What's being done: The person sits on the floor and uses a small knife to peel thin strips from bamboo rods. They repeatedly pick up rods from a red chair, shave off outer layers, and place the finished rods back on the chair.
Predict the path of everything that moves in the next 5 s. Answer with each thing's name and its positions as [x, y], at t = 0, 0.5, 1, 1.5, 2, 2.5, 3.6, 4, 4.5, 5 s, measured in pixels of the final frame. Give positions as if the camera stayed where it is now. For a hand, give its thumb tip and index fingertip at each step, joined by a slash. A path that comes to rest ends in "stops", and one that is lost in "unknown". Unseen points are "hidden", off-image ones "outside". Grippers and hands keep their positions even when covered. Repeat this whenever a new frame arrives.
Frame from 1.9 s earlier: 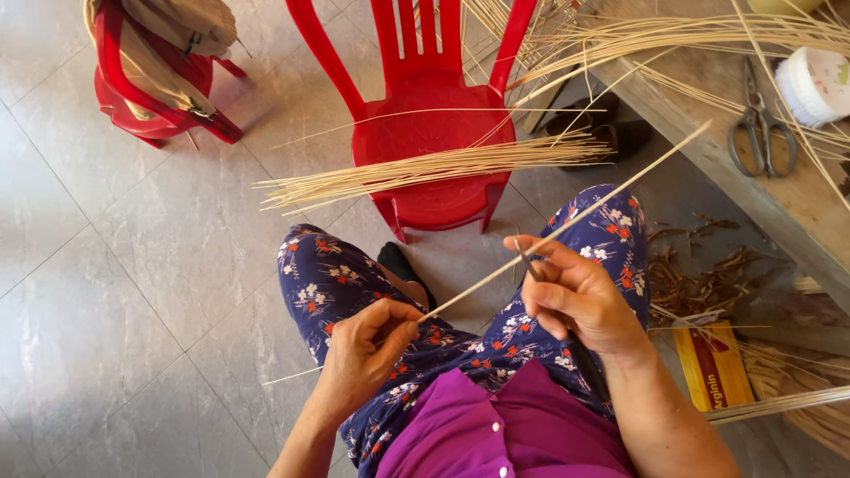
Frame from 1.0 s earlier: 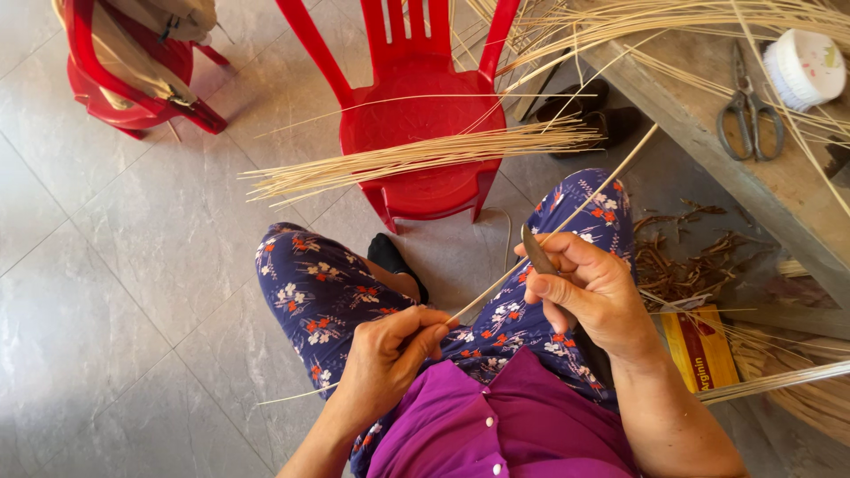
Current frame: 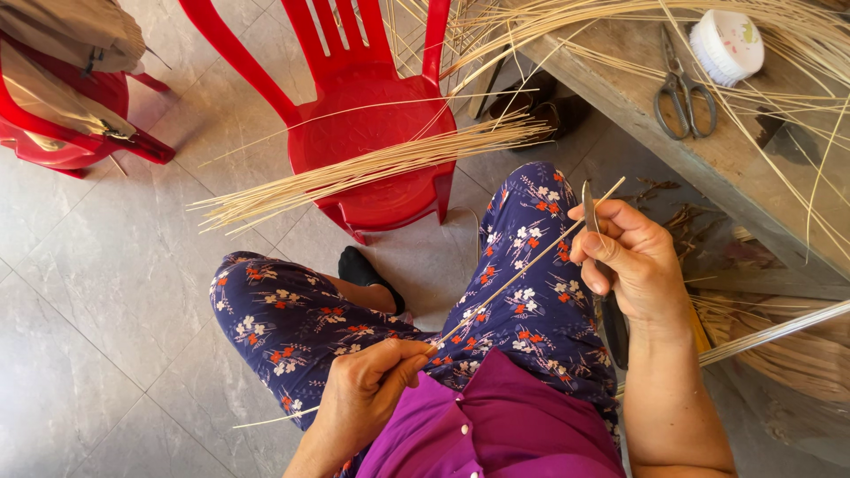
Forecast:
small black-handled knife: [604, 276] [625, 268] [636, 268] [661, 272] [573, 297] [541, 319] [559, 311] [539, 320] [594, 296] [571, 306]
long thin bamboo strip: [449, 335] [460, 335] [463, 338] [435, 310] [512, 264] [513, 259] [532, 248] [531, 241] [546, 247] [557, 233]
left hand: [421, 360]/[426, 349] [429, 361]/[435, 349] [438, 359]/[444, 348] [420, 328]/[429, 311] [443, 318]/[452, 309] [439, 322]/[444, 316] [436, 309]/[439, 301] [443, 313]/[443, 306] [444, 311]/[445, 304] [427, 305]/[428, 298]
right hand: [590, 234]/[578, 213] [613, 223]/[602, 207] [638, 219]/[628, 203] [674, 216]/[664, 186] [555, 268]/[533, 229] [512, 289]/[500, 263] [533, 287]/[516, 249] [509, 293]/[497, 266] [576, 264]/[564, 224] [546, 281]/[530, 239]

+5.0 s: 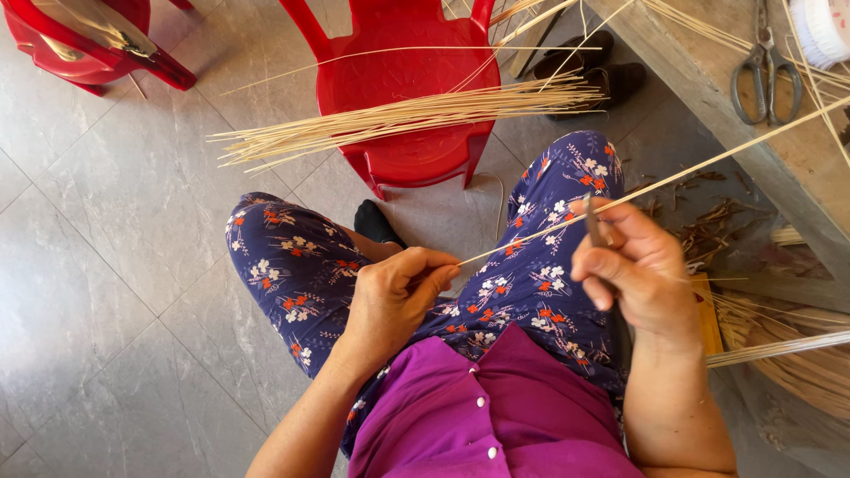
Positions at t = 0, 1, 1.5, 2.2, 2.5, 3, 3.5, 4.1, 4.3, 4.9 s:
small black-handled knife: [608, 285] [611, 277] [569, 298] [566, 289] [573, 289] [579, 299] [632, 279] [599, 322] [585, 335] [609, 308]
long thin bamboo strip: [604, 207] [613, 204] [608, 199] [593, 188] [597, 189] [604, 190] [617, 204] [679, 199] [655, 177] [674, 170]
left hand: [456, 269]/[456, 263] [470, 279]/[472, 273] [464, 279]/[469, 267] [501, 262]/[505, 249] [502, 266]/[505, 252] [491, 273]/[495, 259] [480, 281]/[490, 270] [516, 297]/[532, 271] [542, 275]/[563, 268] [520, 265]/[535, 270]
right hand: [585, 257]/[572, 212] [590, 247]/[581, 198] [546, 271]/[537, 223] [536, 272]/[552, 225] [538, 264]/[577, 222] [565, 269]/[571, 224] [640, 241]/[651, 197] [598, 308]/[585, 255] [575, 327]/[557, 282] [606, 284]/[600, 235]

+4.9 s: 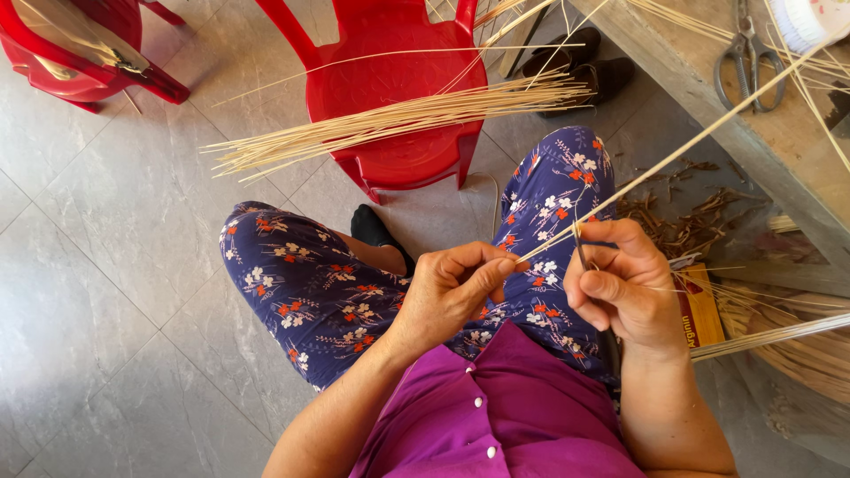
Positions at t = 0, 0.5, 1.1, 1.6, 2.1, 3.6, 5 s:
small black-handled knife: [598, 303] [634, 281] [690, 258] [754, 236] [796, 221] outside [533, 301]
long thin bamboo strip: [657, 161] [665, 170] [656, 180] [584, 214] [533, 233] [459, 207] [574, 187]
left hand: [508, 263]/[524, 267] [489, 269]/[503, 275] [464, 281]/[478, 287] [406, 285]/[419, 291] [353, 292]/[366, 297] [315, 292]/[331, 293] [453, 284]/[464, 282]
right hand: [594, 278]/[586, 230] [645, 250]/[643, 201] [720, 220]/[731, 183] [799, 176]/[819, 153] [843, 157]/outside [840, 212]/outside [501, 280]/[483, 243]

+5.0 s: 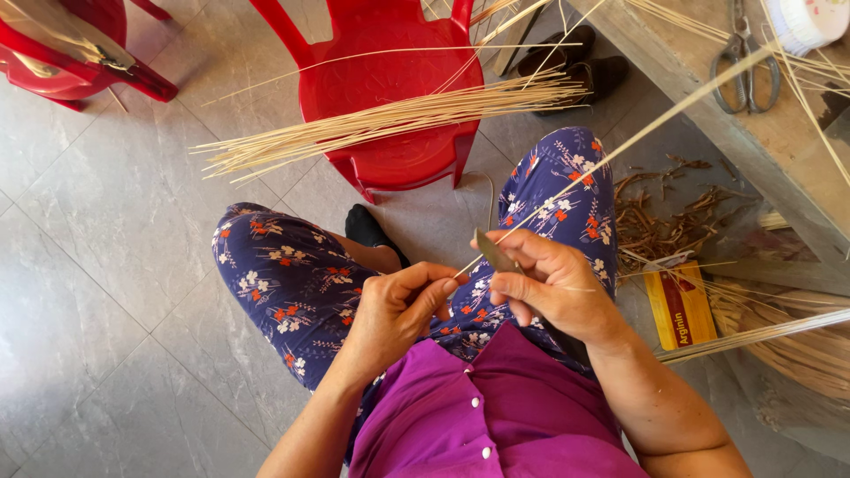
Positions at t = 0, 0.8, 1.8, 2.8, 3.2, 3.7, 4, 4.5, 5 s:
small black-handled knife: [531, 299] [633, 248] [544, 280] [570, 265] [559, 274] [535, 285] [544, 276] [524, 292] [513, 292]
long thin bamboo strip: [571, 186] [464, 271] [538, 205] [528, 219] [563, 195] [545, 202] [561, 191] stops
left hand: [452, 282]/[463, 281] [397, 309]/[409, 306] [444, 271]/[457, 267] [442, 281]/[453, 280] [450, 271]/[460, 266] [452, 281]/[461, 280] [447, 284]/[458, 285] [457, 272]/[466, 269] [450, 274]/[458, 271]
right hand: [500, 278]/[482, 242] [616, 212]/[607, 180] [519, 252]/[501, 222] [548, 229]/[530, 208] [535, 243]/[519, 213] [512, 261]/[496, 236] [527, 250]/[510, 227] [507, 266]/[488, 236] [491, 275]/[473, 248]

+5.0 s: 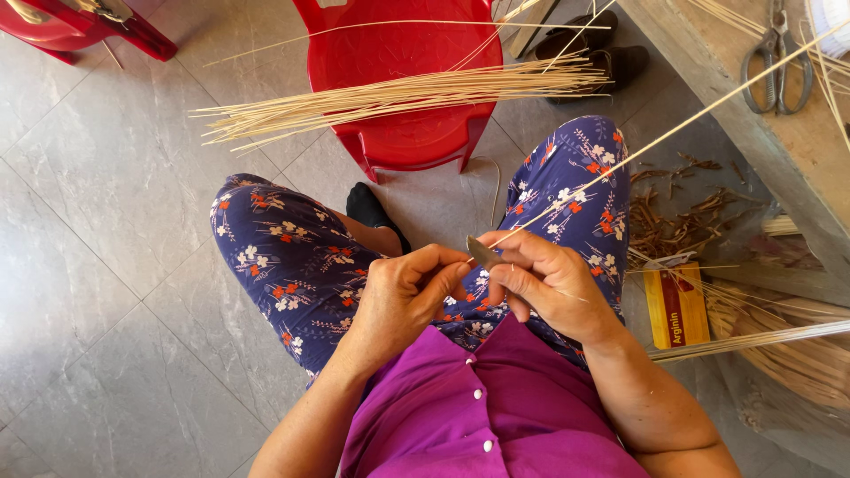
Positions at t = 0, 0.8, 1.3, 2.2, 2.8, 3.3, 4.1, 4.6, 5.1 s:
small black-handled knife: [522, 289] [577, 259] [559, 264] [568, 265] [563, 269] [531, 285] [543, 280] [525, 288] [532, 288]
long thin bamboo strip: [578, 190] [556, 201] [563, 194] [560, 198] [583, 187] [568, 189] [575, 190] [580, 183] [588, 180]
right hand: [501, 271]/[483, 242] [561, 222]/[548, 200] [539, 236]/[521, 211] [554, 233]/[539, 205] [543, 241]/[528, 212] [510, 264]/[493, 237] [521, 255]/[504, 225] [502, 267]/[485, 237] [509, 263]/[491, 228]

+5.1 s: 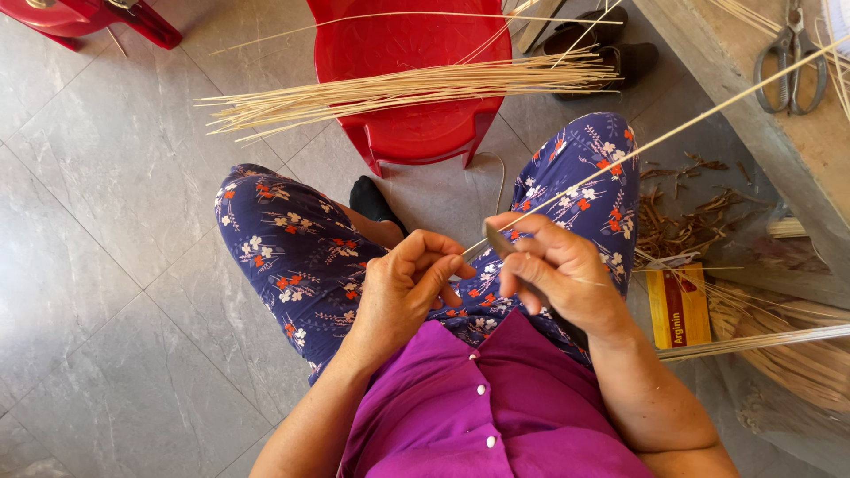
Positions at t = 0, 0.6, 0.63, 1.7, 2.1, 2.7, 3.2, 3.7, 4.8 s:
small black-handled knife: [534, 285] [510, 296] [510, 296] [531, 284] [567, 265] [491, 241] [532, 191] [529, 175] [527, 179]
long thin bamboo strip: [591, 177] [595, 179] [595, 179] [549, 187] [565, 192] [485, 130] [433, 8] [443, 26] [444, 34]
left hand: [455, 257]/[459, 253] [455, 254]/[462, 254] [455, 255]/[461, 254] [445, 265]/[450, 268] [393, 279]/[389, 276] [422, 208]/[426, 190] [302, 53]/[310, 44] [333, 49]/[341, 40] [336, 42]/[341, 34]
right hand: [511, 260]/[493, 225] [483, 277]/[464, 240] [483, 278]/[464, 241] [508, 258]/[490, 226] [550, 225]/[535, 199] [464, 204]/[446, 172] [502, 132]/[487, 126] [501, 123]/[484, 119] [499, 125]/[483, 124]

